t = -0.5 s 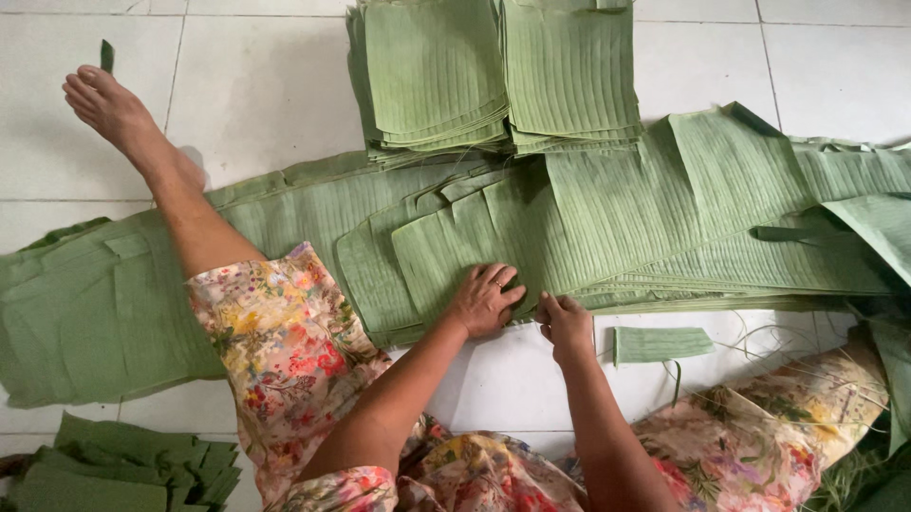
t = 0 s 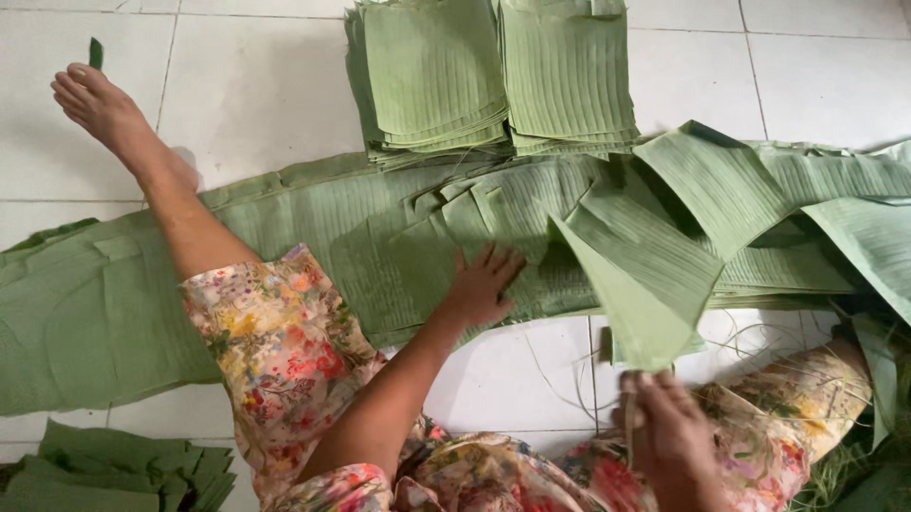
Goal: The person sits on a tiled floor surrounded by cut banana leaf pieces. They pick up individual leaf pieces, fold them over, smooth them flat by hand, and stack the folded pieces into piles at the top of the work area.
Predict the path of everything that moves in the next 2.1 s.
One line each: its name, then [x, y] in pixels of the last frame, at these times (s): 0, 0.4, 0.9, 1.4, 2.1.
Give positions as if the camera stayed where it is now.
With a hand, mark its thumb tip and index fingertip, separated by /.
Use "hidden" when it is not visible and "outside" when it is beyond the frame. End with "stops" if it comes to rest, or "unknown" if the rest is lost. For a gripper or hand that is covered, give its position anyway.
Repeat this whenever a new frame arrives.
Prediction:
long banana leaf sheet: [669, 242] [585, 230] [572, 234] [570, 229] [633, 248]
left hand: [508, 297]/[514, 254] [457, 236]/[434, 200] [495, 286]/[501, 256] [508, 304]/[521, 287] [517, 305]/[517, 265]
right hand: [645, 376]/[637, 365] [444, 354]/[446, 358] [578, 403]/[566, 393] [573, 295]/[566, 300] [655, 354]/[652, 338]

